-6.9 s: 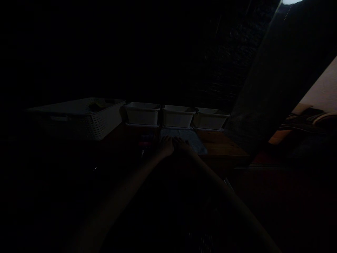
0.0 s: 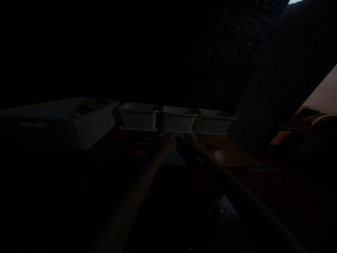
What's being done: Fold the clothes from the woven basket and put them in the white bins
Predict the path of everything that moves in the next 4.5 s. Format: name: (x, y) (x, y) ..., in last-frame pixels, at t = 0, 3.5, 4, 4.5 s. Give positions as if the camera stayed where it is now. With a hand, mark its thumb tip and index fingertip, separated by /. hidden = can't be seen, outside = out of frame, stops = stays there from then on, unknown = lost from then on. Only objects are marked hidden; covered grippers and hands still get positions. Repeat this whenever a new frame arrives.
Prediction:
light blue-gray cloth: (179, 150) (182, 145) (189, 144) (179, 153)
left hand: (176, 140)/(172, 136) (159, 143)/(161, 142) (162, 117)/(165, 119) (161, 133)/(161, 135)
right hand: (186, 143)/(182, 138) (212, 148)/(212, 146) (227, 120)/(216, 122) (201, 128)/(202, 129)

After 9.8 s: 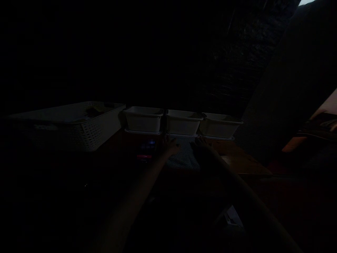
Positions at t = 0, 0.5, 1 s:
left hand: (181, 144)/(176, 138) (180, 143)/(177, 138) (183, 151)/(183, 148)

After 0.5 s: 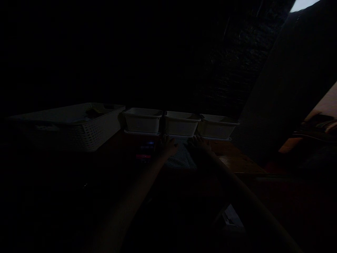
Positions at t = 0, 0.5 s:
left hand: (179, 144)/(175, 139) (181, 152)/(181, 149)

